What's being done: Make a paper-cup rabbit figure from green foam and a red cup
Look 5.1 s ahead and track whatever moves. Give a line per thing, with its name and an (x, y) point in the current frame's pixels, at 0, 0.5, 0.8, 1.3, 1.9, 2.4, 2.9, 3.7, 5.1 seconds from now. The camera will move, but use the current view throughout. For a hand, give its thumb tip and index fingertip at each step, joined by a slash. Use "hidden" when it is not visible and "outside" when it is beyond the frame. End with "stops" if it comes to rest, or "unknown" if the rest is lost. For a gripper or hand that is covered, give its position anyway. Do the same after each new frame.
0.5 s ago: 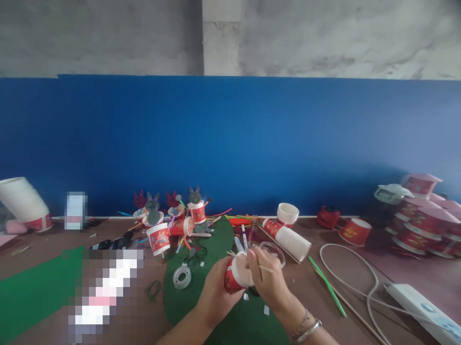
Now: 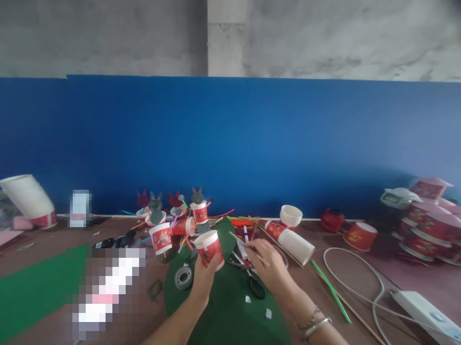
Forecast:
wooden chopstick: (248, 247) (221, 301) stops
black-handled scissors: (251, 278) (248, 272) (245, 266) (220, 281) (218, 281) (218, 280) (218, 280) (218, 281) (225, 288)
left hand: (217, 253)/(215, 247) (208, 244)/(221, 252) stops
right hand: (251, 250)/(246, 249) (258, 269)/(245, 261) (255, 264)/(239, 243) (238, 282)/(224, 265) stops

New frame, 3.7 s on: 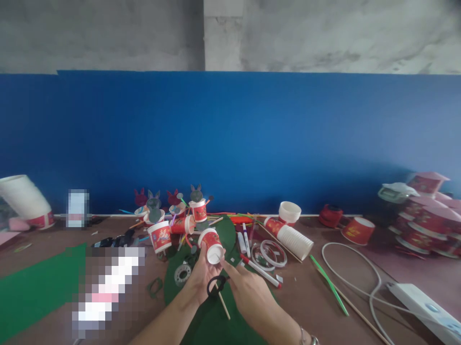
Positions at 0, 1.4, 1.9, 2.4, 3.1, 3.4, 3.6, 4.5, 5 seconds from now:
red paper cup: (211, 246) (210, 244) (208, 244) (209, 245) (210, 245) (208, 244) (210, 246) (217, 258) (225, 260)
wooden chopstick: (221, 298) (221, 298) (221, 298) (221, 298) (221, 298) (221, 298) (221, 298) (246, 243) (266, 258)
black-handled scissors: (217, 278) (224, 285) (233, 261) (239, 273) (240, 274) (243, 278) (252, 263) (254, 270) (254, 270)
left hand: (206, 241)/(219, 245) (208, 242)/(216, 245) (207, 241)/(215, 244) (207, 242)/(216, 246) (207, 243)/(216, 247) (206, 242)/(214, 244) (212, 247)/(215, 245) (230, 270)/(212, 243) (230, 266)/(220, 247)
right hand: (236, 280)/(222, 261) (237, 281)/(221, 261) (231, 270)/(221, 258) (232, 261)/(222, 259) (231, 265)/(223, 261) (247, 278)/(229, 264) (265, 262)/(251, 252) (261, 255)/(259, 266) (273, 259)/(273, 268)

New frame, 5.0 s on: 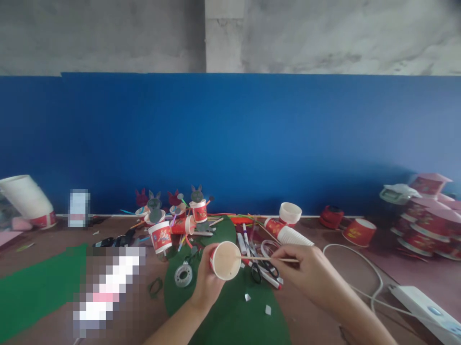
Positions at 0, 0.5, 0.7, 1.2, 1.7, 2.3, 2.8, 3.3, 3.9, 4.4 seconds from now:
red paper cup: (225, 261) (228, 264) (228, 265) (227, 263) (231, 274) (208, 246) (196, 240) (234, 274) (227, 266) (227, 267)
wooden chopstick: (267, 259) (252, 260) (251, 261) (250, 264) (241, 267) (225, 263) (248, 256) (269, 220) (242, 253) (243, 252)
left hand: (231, 267)/(220, 247) (235, 273)/(223, 249) (236, 274)/(223, 250) (236, 272)/(225, 249) (238, 274)/(229, 256) (220, 253)/(220, 248) (190, 236)/(207, 241) (239, 289)/(232, 255) (235, 277)/(225, 252) (234, 279)/(225, 253)
right hand: (274, 260)/(273, 269) (258, 262)/(249, 266) (257, 264)/(248, 268) (255, 267)/(247, 273) (242, 268)/(235, 275) (225, 264)/(219, 260) (271, 276)/(271, 281) (250, 236)/(246, 242) (236, 252)/(232, 262) (235, 253)/(234, 265)

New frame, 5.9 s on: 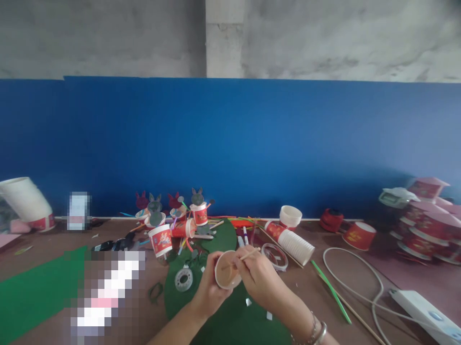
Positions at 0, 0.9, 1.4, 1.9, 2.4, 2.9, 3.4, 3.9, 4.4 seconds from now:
wooden chopstick: (243, 258) (245, 256) (247, 255) (248, 254) (246, 256) (252, 252) (247, 255) (239, 263) (246, 255)

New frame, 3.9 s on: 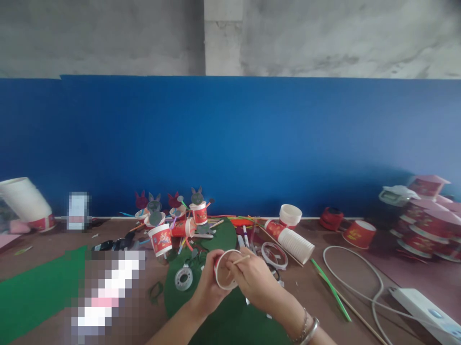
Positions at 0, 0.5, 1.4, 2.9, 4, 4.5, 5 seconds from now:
red paper cup: (227, 270) (226, 268) (226, 269) (216, 251) (215, 255) stops
wooden chopstick: (239, 262) hidden hidden (228, 262) (254, 234) (250, 237) (247, 240)
red plastic straw: hidden hidden hidden hidden hidden (222, 216) (236, 210)
left hand: (237, 282)/(225, 256) (234, 279)/(223, 254) (234, 281)/(223, 255) (212, 247)/(226, 257) (225, 264)/(204, 241) (218, 268)/(208, 249) (208, 264)/(208, 249)
right hand: (232, 261)/(233, 276) (238, 254)/(237, 270) (233, 259)/(235, 279) (230, 265)/(226, 259) (246, 244)/(240, 246) (235, 216)/(231, 214) (247, 213)/(244, 216)

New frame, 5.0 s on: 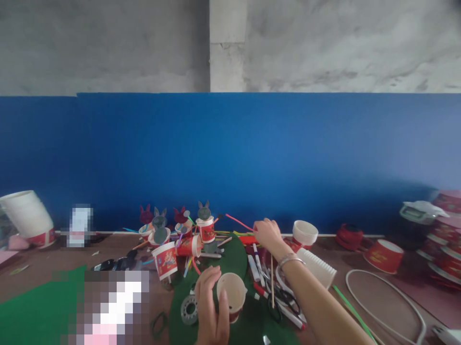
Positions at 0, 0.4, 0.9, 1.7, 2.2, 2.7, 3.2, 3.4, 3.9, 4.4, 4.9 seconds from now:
red plastic straw: (245, 226) (240, 319) (227, 317) (226, 313) (226, 312) (221, 303) (228, 294) (230, 283) (239, 300) (240, 302) (242, 277)
pale purple plastic straw: hidden hidden hidden hidden hidden (246, 217) (226, 262) (225, 259) (244, 275) (243, 273) (243, 271)
left hand: (219, 293)/(218, 274) (235, 311)/(240, 288) (227, 307)/(237, 294) (226, 305)/(235, 291) (228, 306)/(235, 292) (222, 298)/(230, 281) (224, 256)/(232, 254) (230, 259)/(237, 261) (252, 278)/(253, 291) (248, 271)/(248, 293) (247, 274)/(248, 293)
right hand: (257, 230)/(254, 233) (242, 314)/(242, 324) (256, 243)/(248, 233) (254, 239)/(248, 236) unknown

